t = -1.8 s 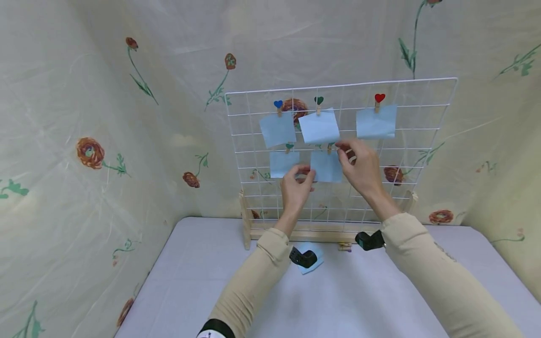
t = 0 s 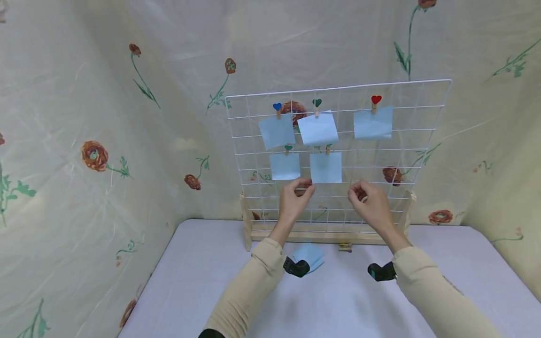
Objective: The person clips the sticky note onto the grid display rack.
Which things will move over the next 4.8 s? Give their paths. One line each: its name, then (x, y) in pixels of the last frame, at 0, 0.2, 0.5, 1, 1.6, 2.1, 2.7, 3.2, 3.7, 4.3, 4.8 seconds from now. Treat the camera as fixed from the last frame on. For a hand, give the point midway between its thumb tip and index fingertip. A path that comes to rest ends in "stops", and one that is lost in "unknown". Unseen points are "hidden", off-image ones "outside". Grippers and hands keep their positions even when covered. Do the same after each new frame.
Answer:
left hand: (321, 183) (320, 186) (320, 191) (318, 202) (315, 218) (316, 230) (314, 238) (315, 242) (315, 246) stops
right hand: (355, 191) (356, 194) (356, 197) (360, 203) (358, 216) (358, 227) (354, 240) (353, 247) (353, 246) (352, 248) (351, 250)

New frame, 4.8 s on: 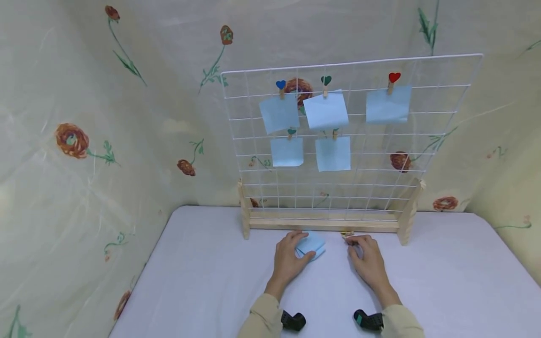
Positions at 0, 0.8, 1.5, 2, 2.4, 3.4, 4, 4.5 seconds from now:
light blue sticky note: (310, 243) (309, 241) (300, 236) (316, 226) (314, 224) (335, 205) (348, 209) (357, 204)
purple heart wooden clothespin: (350, 242) (350, 245) (348, 246) (352, 244) (354, 244) (379, 213) (387, 205) (387, 198)
left hand: (319, 238) (315, 236) (308, 229) (315, 222) (321, 221) (342, 211) (346, 206) (357, 205)
right hand: (353, 239) (352, 241) (356, 237) (360, 235) (362, 235) (387, 208) (394, 199) (394, 194)

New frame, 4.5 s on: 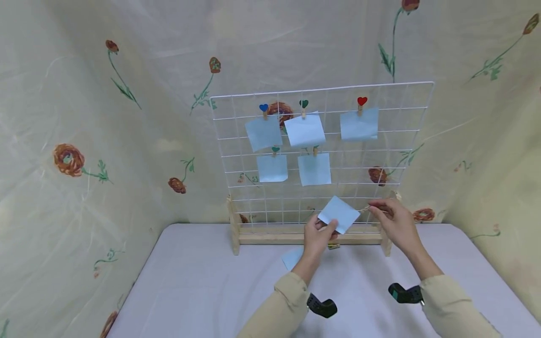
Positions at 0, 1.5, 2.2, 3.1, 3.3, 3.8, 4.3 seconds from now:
light blue sticky note: (339, 214) (346, 196) (346, 183) (349, 176) (350, 173) (353, 171) (350, 168)
purple heart wooden clothespin: (366, 208) (369, 180) (367, 172) (370, 162) (371, 160) (371, 156) (369, 153)
left hand: (340, 216) (348, 199) (348, 188) (351, 182) (352, 180) (354, 179) (353, 175)
right hand: (372, 204) (378, 178) (379, 174) (383, 166) (384, 164) (384, 162) (381, 158)

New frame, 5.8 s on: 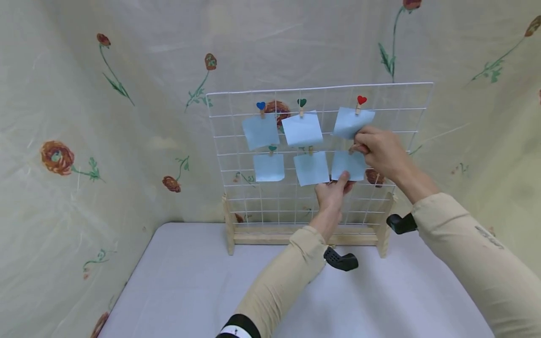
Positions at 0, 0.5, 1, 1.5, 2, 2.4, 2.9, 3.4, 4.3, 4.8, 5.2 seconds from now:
left hand: (349, 170) (347, 170) (347, 170) (348, 178) (329, 204) (304, 231) (298, 248) (295, 251) stops
right hand: (364, 152) (360, 153) (359, 151) (360, 152) (360, 154) (361, 175) (354, 208) (343, 229) (335, 242) (332, 246) (333, 249)

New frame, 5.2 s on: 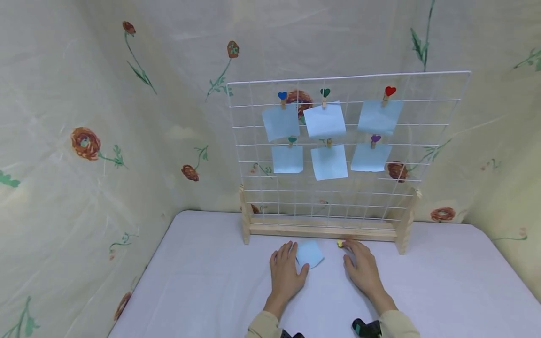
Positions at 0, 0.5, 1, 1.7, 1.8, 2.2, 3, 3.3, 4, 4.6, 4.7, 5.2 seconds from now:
light blue sticky note: (309, 253) (310, 253) (309, 254) (304, 247) (301, 240) (292, 216) (288, 207) (286, 203) stops
yellow heart wooden clothespin: (342, 245) (345, 252) (348, 258) (350, 256) (351, 255) (353, 253) (351, 253) (351, 253) (349, 242) (325, 213) (320, 210) (308, 200)
left hand: (309, 248) (309, 247) (308, 247) (303, 242) (302, 239) (298, 219) (295, 210) (293, 207) stops
right hand: (349, 244) (349, 246) (350, 252) (352, 245) (353, 246) (356, 245) (356, 246) (355, 246) (353, 236) (330, 208) (325, 206) (313, 196)

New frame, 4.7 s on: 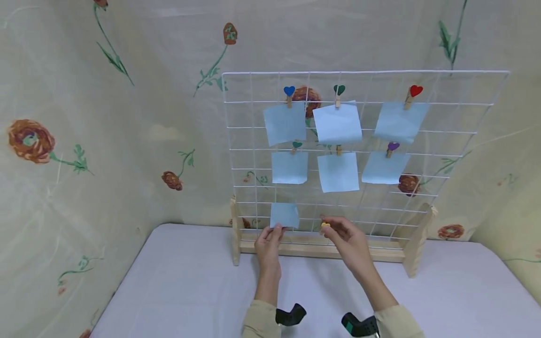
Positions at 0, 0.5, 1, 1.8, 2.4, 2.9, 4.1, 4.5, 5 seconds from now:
yellow heart wooden clothespin: (325, 226) (312, 215) (302, 207) (292, 203) (289, 201) stops
right hand: (330, 221) (316, 209) (308, 202) (298, 199) stops

